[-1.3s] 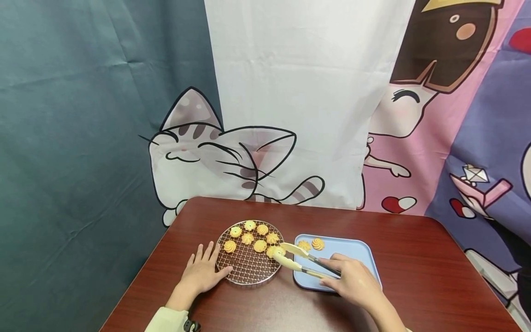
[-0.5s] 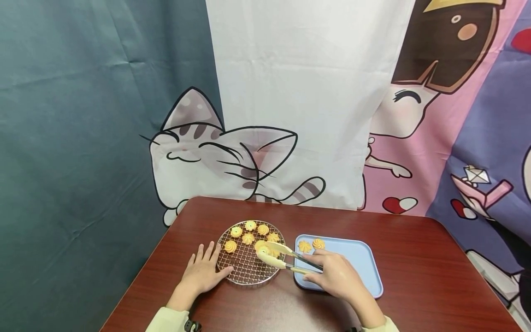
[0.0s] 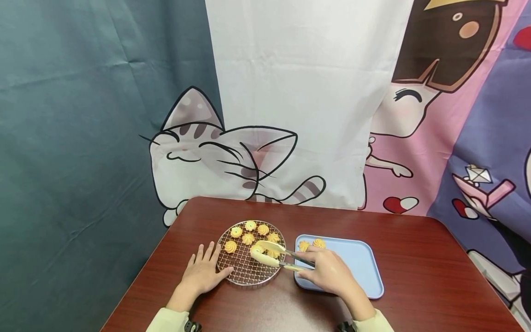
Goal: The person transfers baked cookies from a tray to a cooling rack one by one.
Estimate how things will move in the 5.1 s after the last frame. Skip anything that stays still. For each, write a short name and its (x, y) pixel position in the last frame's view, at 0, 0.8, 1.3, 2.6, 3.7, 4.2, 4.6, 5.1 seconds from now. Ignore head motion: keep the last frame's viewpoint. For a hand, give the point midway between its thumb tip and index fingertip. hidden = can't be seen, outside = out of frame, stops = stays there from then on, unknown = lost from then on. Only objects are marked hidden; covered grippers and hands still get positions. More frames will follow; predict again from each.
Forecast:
metal tongs with cream tips: (288, 259) (278, 259) (274, 259) (271, 261) (300, 263) (314, 264) (323, 266) (330, 264)
pale yellow swirl cookie: (256, 251) (246, 252) (243, 254) stops
right hand: (294, 267) (282, 265) (278, 265) (273, 266) (306, 271) (320, 273) (329, 273) (336, 272)

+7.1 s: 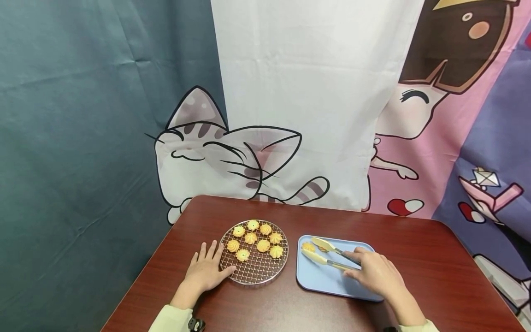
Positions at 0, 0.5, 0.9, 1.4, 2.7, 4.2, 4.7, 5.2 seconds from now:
metal tongs with cream tips: (337, 259) (336, 251) (337, 249) (337, 251) (330, 258) (297, 263) (289, 262) (286, 263)
golden swirl cookie: (309, 247) (309, 247) (308, 245) (308, 246) (298, 250) (266, 259) (258, 260) (255, 262)
right hand: (343, 267) (344, 259) (344, 257) (346, 258) (338, 266) (304, 269) (295, 267) (290, 268)

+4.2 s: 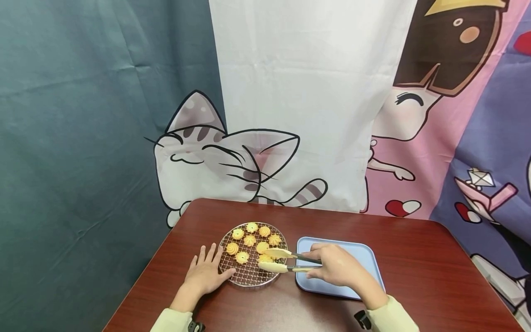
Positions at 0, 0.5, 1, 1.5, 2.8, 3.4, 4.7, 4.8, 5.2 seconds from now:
metal tongs with cream tips: (295, 264) (288, 263) (285, 264) (284, 264) (315, 259) (332, 258) (353, 262) stops
golden swirl cookie: (265, 260) (258, 261) (254, 263) stops
right hand: (303, 270) (294, 268) (289, 268) (288, 268) (323, 264) (342, 265) (363, 269) stops

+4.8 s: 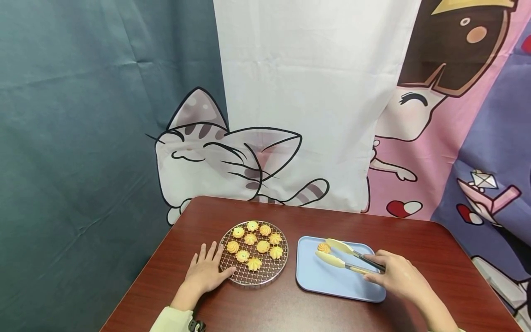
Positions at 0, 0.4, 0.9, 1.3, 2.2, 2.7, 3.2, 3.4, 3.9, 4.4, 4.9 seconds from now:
metal tongs with cream tips: (353, 262) (354, 262) (354, 262) (354, 262) (353, 261) (346, 263) (334, 265) (328, 267) (316, 270) (304, 271) (301, 271)
golden swirl cookie: (324, 248) (324, 248) (324, 248) (324, 248) (324, 247) (316, 248) (302, 251) (295, 253) (283, 258) (272, 262) (269, 265)
right hand: (364, 270) (364, 270) (362, 270) (361, 270) (361, 270) (355, 272) (342, 274) (337, 275) (324, 277) (312, 277) (308, 278)

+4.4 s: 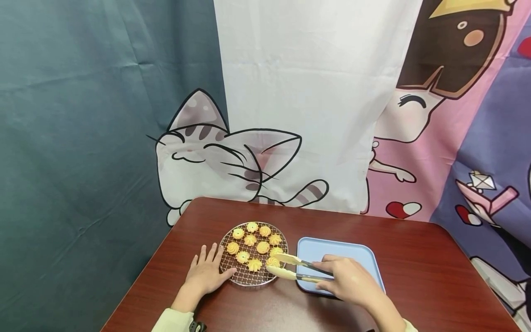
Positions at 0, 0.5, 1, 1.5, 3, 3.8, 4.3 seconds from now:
metal tongs with cream tips: (304, 271) (301, 272) (298, 273) (298, 274) (332, 264) (364, 258) (380, 257)
right hand: (312, 278) (308, 278) (305, 278) (305, 279) (342, 270) (373, 267) (391, 266)

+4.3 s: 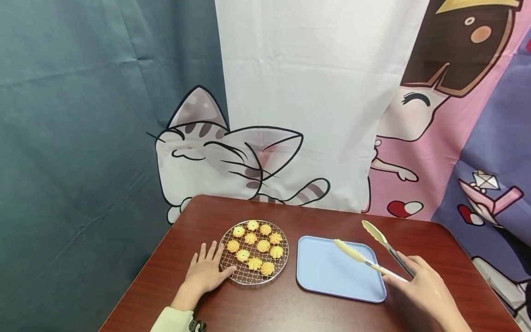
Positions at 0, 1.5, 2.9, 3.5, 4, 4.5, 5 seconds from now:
metal tongs with cream tips: (381, 257) (422, 263) (423, 268) (423, 270) stops
right hand: (392, 266) (434, 273) (431, 282) (430, 290) stops

